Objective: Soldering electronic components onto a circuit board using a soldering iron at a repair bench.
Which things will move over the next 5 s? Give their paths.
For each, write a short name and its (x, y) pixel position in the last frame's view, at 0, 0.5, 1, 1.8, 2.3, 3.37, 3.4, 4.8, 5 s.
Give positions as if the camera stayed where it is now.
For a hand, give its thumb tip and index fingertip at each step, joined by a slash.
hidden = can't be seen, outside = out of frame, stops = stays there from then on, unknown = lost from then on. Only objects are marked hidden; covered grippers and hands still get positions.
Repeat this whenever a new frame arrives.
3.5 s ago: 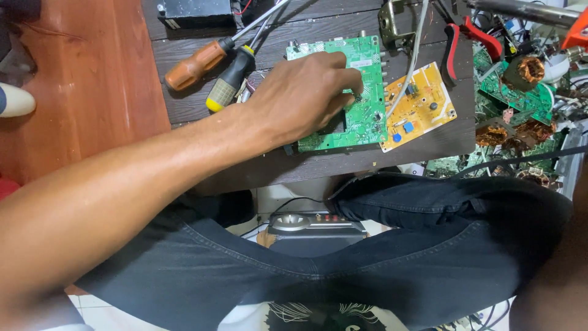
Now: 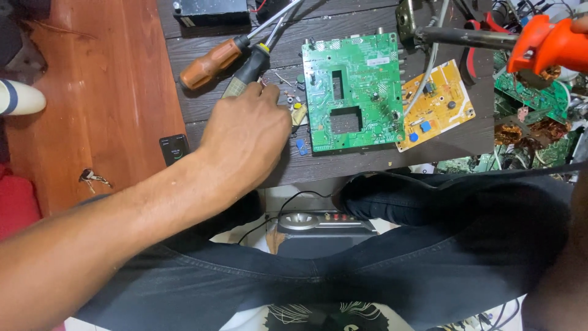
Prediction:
orange soldering iron: hidden hidden (532, 73) (546, 81) (540, 97) (525, 102) (525, 102) (515, 108) (517, 107)
left hand: (266, 130)/(269, 125) (270, 129)/(270, 119) (289, 120)/(277, 122) (357, 91)/(360, 91) (368, 95)/(369, 92) (358, 104)/(365, 100) (357, 104)/(364, 100) (359, 108)/(365, 109) (361, 109)/(365, 109)

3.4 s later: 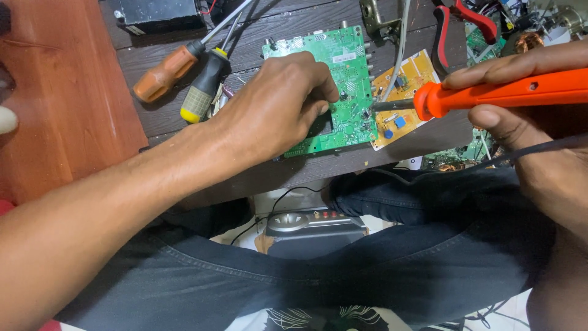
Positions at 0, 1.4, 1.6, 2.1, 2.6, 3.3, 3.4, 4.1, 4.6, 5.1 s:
orange soldering iron: (489, 95) (481, 101) (482, 100) (492, 96) (483, 99) (484, 105) (484, 105) (483, 107) (484, 99) (478, 108)
left hand: (320, 105)/(328, 99) (324, 108)/(330, 109) (325, 109)/(330, 109) (325, 108)/(334, 106) (326, 110)/(332, 109) (325, 109)/(331, 112) (325, 110)/(331, 113) (325, 113)/(331, 118) stops
right hand: (473, 97)/(484, 67) (466, 108)/(475, 80) (466, 109)/(474, 78) (475, 105)/(478, 75) (466, 105)/(481, 76) (469, 114)/(473, 84) (467, 116)/(475, 85) (468, 117)/(473, 97) (460, 98)/(471, 81) (467, 114)/(479, 92)

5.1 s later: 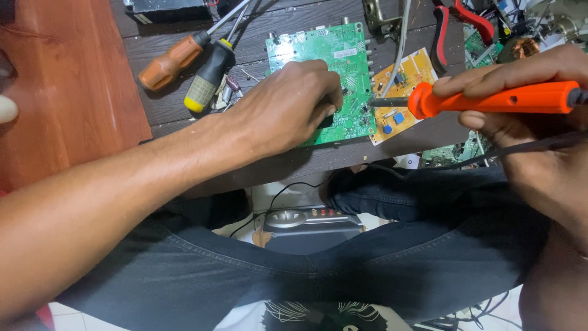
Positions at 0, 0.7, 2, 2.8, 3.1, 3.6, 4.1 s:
orange soldering iron: (474, 100) (473, 109) (481, 101) (473, 112) stops
left hand: (326, 104)/(331, 110) (323, 105)/(330, 113) (338, 100)/(343, 101) (349, 95)/(355, 92) (348, 90)/(358, 89) (353, 87)/(359, 88) (357, 91)/(358, 89)
right hand: (463, 107)/(475, 84) (473, 107)/(467, 104) (462, 109)/(468, 87) (466, 123)/(468, 105) (463, 125)/(468, 110) (467, 109)/(475, 94) (469, 117)/(474, 100)

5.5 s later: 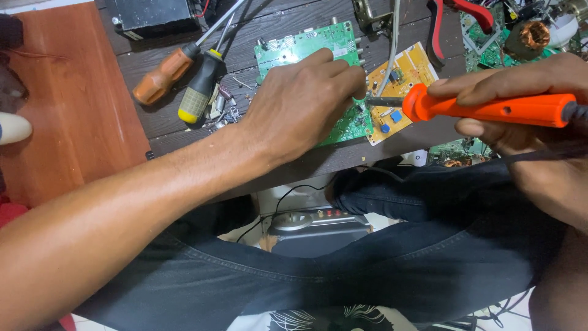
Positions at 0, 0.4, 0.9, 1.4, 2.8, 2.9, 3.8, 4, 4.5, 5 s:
left hand: (351, 91)/(349, 92) (351, 92)/(347, 93) (350, 91)/(346, 95) (349, 90)/(344, 94) (348, 95)/(345, 95) (346, 95)/(342, 97) (342, 91)/(345, 94) (343, 90)/(345, 92) (343, 95)/(347, 92) (339, 94)/(343, 97)
right hand: (461, 122)/(465, 96) (458, 116)/(462, 96) (459, 108)/(461, 88) (454, 110)/(455, 96) (466, 108)/(468, 81) (468, 110)/(467, 84) (457, 108)/(456, 84) (457, 111)/(450, 95) (453, 109)/(445, 93) (451, 109)/(458, 95)

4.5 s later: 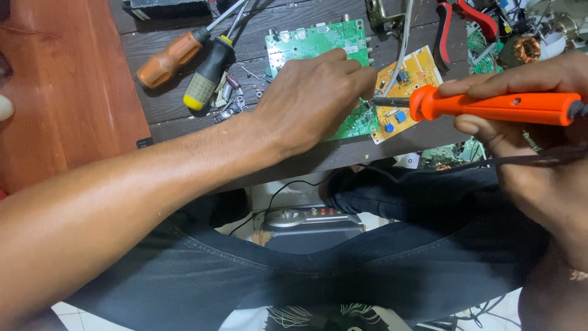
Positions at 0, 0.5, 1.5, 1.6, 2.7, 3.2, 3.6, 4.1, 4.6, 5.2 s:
orange soldering iron: (476, 106) (479, 109) (486, 98) (487, 95) (489, 113) (484, 114) (479, 113) (473, 113) (471, 115) (475, 109)
left hand: (353, 92)/(358, 89) (350, 91)/(354, 94) (348, 93)/(355, 92) (349, 94)/(355, 92) (354, 94)/(355, 91) (353, 96)/(356, 91) (353, 94)/(356, 91) (357, 91)/(352, 94) (343, 85)/(362, 76) (342, 89)/(360, 80)
right hand: (464, 110)/(457, 95) (463, 110)/(472, 96) (471, 102)/(479, 76) (469, 102)/(474, 77) (496, 119)/(465, 92) (486, 118)/(441, 101) (478, 120)/(474, 107) (475, 130)/(472, 111) (469, 124)/(472, 112) (467, 122)/(470, 106)

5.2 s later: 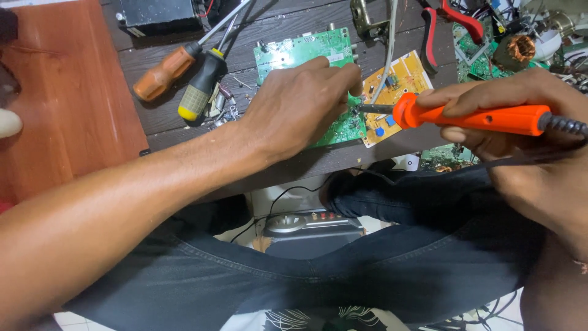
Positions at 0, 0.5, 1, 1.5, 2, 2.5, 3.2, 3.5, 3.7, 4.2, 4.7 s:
orange soldering iron: (454, 115) (465, 112) (452, 114) (449, 109) (449, 108) (450, 112) (453, 103) (452, 103) (453, 101) (458, 104) (467, 100)
left hand: (331, 98)/(348, 88) (334, 97)/(347, 86) (337, 96)/(345, 91) (337, 95)/(345, 92) (337, 93)/(342, 96) (340, 98)/(343, 96) (338, 94)/(344, 95) (337, 93)/(345, 93) (337, 95)/(345, 94) (338, 92)/(345, 90) (344, 90)/(348, 85)
right hand: (447, 128)/(449, 112) (459, 124)/(464, 108) (449, 130)/(449, 110) (449, 112)/(448, 108) (447, 113)/(451, 102) (465, 128)/(445, 112) (444, 105)/(454, 90) (443, 108)/(457, 88) (443, 106)/(457, 86) (448, 112)/(458, 91) (461, 114)/(472, 89)

